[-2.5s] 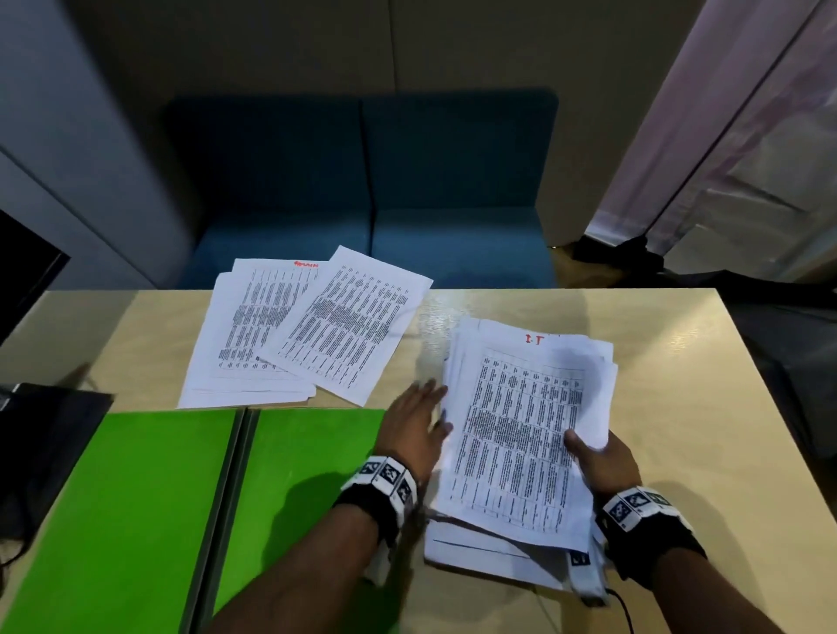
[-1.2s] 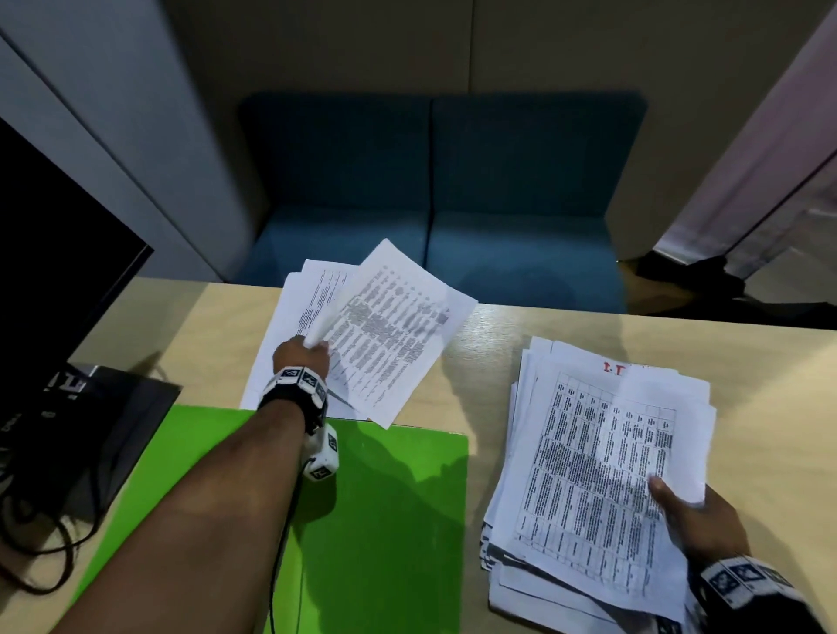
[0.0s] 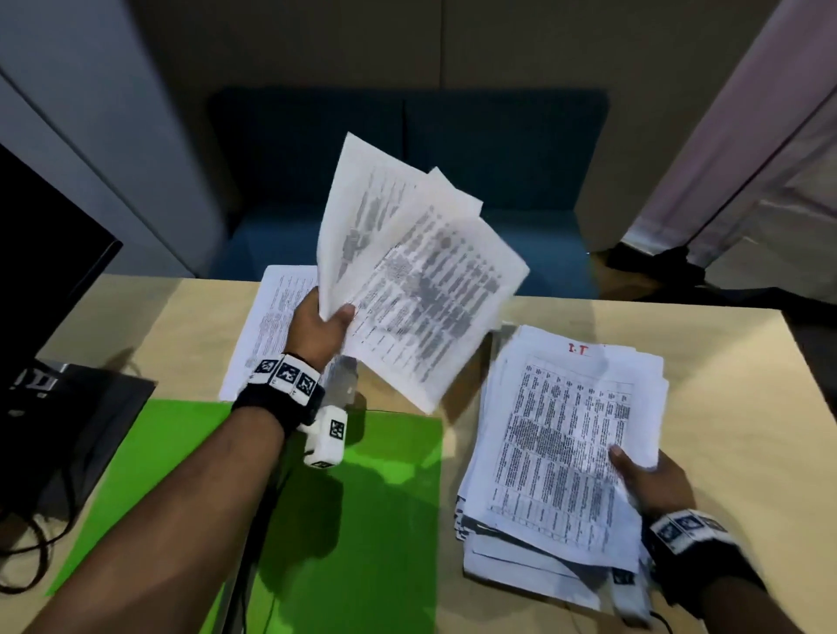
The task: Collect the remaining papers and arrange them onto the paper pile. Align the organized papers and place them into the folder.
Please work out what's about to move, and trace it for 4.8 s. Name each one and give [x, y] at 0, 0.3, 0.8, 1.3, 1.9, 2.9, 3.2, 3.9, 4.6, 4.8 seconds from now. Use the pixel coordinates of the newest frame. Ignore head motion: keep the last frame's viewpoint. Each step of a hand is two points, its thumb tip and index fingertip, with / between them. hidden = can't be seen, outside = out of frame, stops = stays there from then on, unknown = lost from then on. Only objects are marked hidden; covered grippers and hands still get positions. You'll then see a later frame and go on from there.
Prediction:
thick stack of printed papers: [562, 451] [579, 502] [569, 463] [564, 455] [558, 451] [561, 442] [560, 444] [563, 457] [563, 439] [572, 429]
small bunch of printed sheets: [412, 275] [530, 394] [576, 440] [566, 437] [562, 439] [562, 430] [562, 430] hidden hidden hidden
printed paper sheet: [275, 327] [275, 327] [275, 327] [275, 327] [275, 327] [389, 323] [404, 316] [588, 437] [601, 448] [619, 453]
left hand: [350, 306]/[344, 292] [456, 403]/[443, 384] [493, 426]/[463, 387] [496, 412]/[483, 383] [396, 369]/[393, 350] [354, 349]/[315, 335] [356, 329]/[347, 323] [515, 452]/[491, 404] [501, 441]/[476, 425] [516, 417]/[494, 398]
right hand: [610, 445]/[625, 458] [622, 436]/[625, 450] [640, 429]/[629, 442] [627, 439]/[626, 456] [618, 441]/[626, 445] [619, 434]/[625, 448] [618, 435]/[625, 447] [649, 434]/[643, 438] [620, 444]/[632, 426] [631, 444]/[641, 430]

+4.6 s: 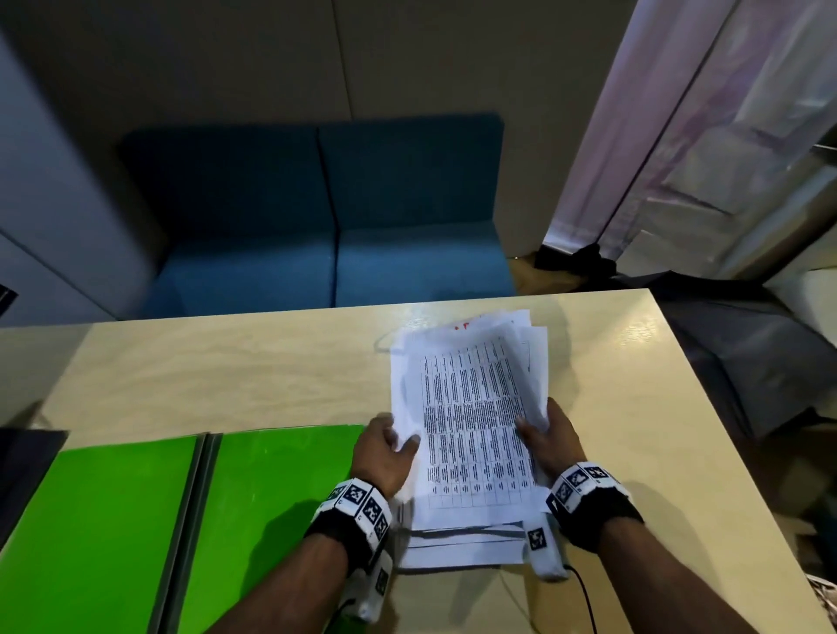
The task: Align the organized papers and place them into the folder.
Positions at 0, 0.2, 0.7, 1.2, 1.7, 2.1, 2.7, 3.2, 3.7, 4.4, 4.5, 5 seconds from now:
thick stack of printed papers: [471, 425] [471, 413] [490, 388] [501, 395] [505, 416] [496, 412] [500, 415] [492, 415] [497, 397] [486, 397] [489, 394] [494, 384]
left hand: [416, 436]/[394, 425] [419, 410]/[402, 396] [439, 423]/[426, 388] [429, 393]/[409, 355] [460, 390]/[437, 328] [449, 372]/[444, 330] [444, 372]/[435, 325] [436, 375]/[435, 338] [454, 372]/[438, 356] [461, 371]/[373, 308] [467, 371]/[403, 307] [444, 340]/[428, 326]
right hand: [517, 421]/[528, 404] [523, 418]/[530, 405] [536, 409]/[572, 359] [560, 380]/[604, 348] [560, 388]/[623, 330] [562, 384]/[598, 335] [572, 374]/[583, 335] [542, 383]/[548, 339] [542, 364]/[554, 364] [556, 365]/[597, 318] [568, 361]/[589, 320] [560, 350]/[601, 311]

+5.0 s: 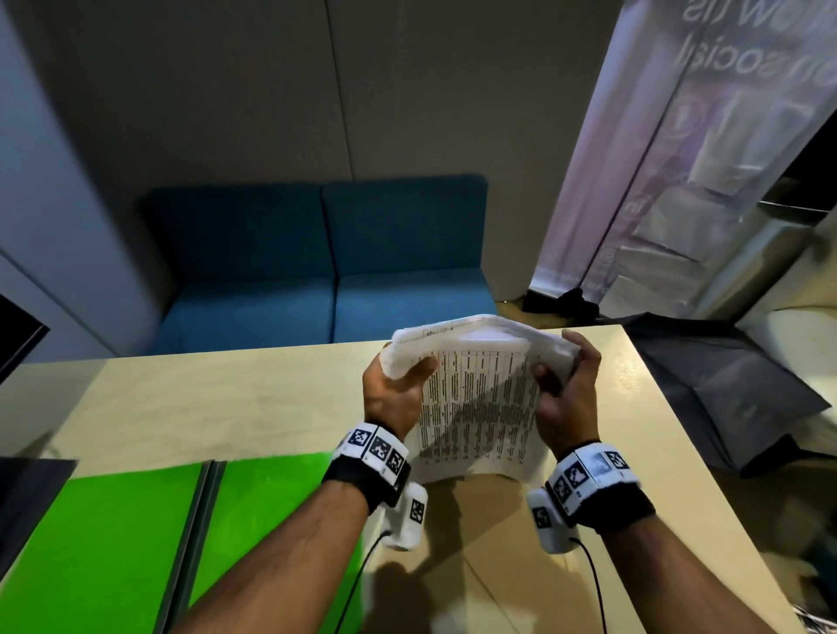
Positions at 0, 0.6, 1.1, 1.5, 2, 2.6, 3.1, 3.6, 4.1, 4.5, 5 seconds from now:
thick stack of printed papers: [479, 400] [480, 409] [477, 413] [484, 397] [484, 398] [485, 399] [483, 402] [462, 408] [374, 481] [375, 519] [435, 509]
green folder: [190, 548] [190, 548] [190, 548] [190, 548] [190, 548] [190, 548] [190, 548] [190, 548] [190, 548] [201, 581] [321, 527]
left hand: [435, 363]/[421, 351] [445, 368]/[432, 344] [444, 374]/[427, 348] [443, 386]/[436, 373] [448, 403]/[437, 389] [453, 382]/[440, 374] [440, 410]/[435, 402] [409, 424]/[404, 410] [266, 504]/[262, 476] [253, 591]/[205, 548] [344, 546]/[323, 503]
right hand: [534, 369]/[564, 334] [547, 368]/[548, 338] [535, 363]/[539, 332] [530, 363]/[542, 356] [521, 384]/[533, 372] [554, 366]/[553, 354] [544, 382]/[537, 374] [510, 408]/[513, 387] [425, 464]/[434, 446] [425, 496]/[434, 478] [483, 494]/[490, 478]

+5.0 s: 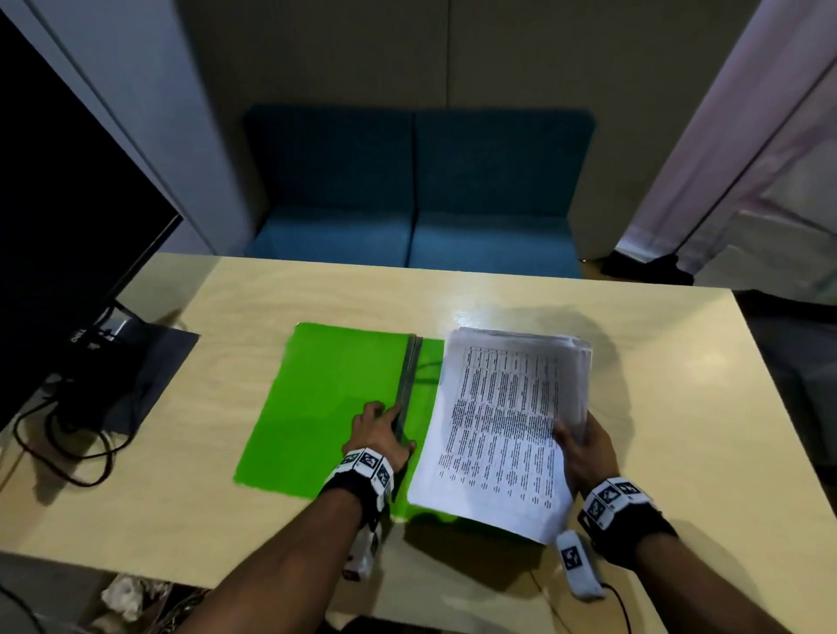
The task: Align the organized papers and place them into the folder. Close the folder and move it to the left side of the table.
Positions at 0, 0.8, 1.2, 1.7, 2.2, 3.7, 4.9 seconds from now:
green folder: [396, 424] [427, 431] [427, 431] [429, 430] [443, 433] [472, 414] [217, 449]
left hand: [415, 443]/[398, 405] [441, 455]/[420, 412] [315, 437]/[296, 433] [307, 425]/[294, 442] [446, 392]/[446, 335] [421, 417]/[417, 386] [144, 493]/[114, 469]
right hand: [554, 424]/[561, 412] [552, 423]/[570, 414] [569, 422]/[587, 421] [569, 424]/[582, 427] [572, 418]/[578, 440] [540, 417]/[552, 400] [266, 435]/[276, 437]

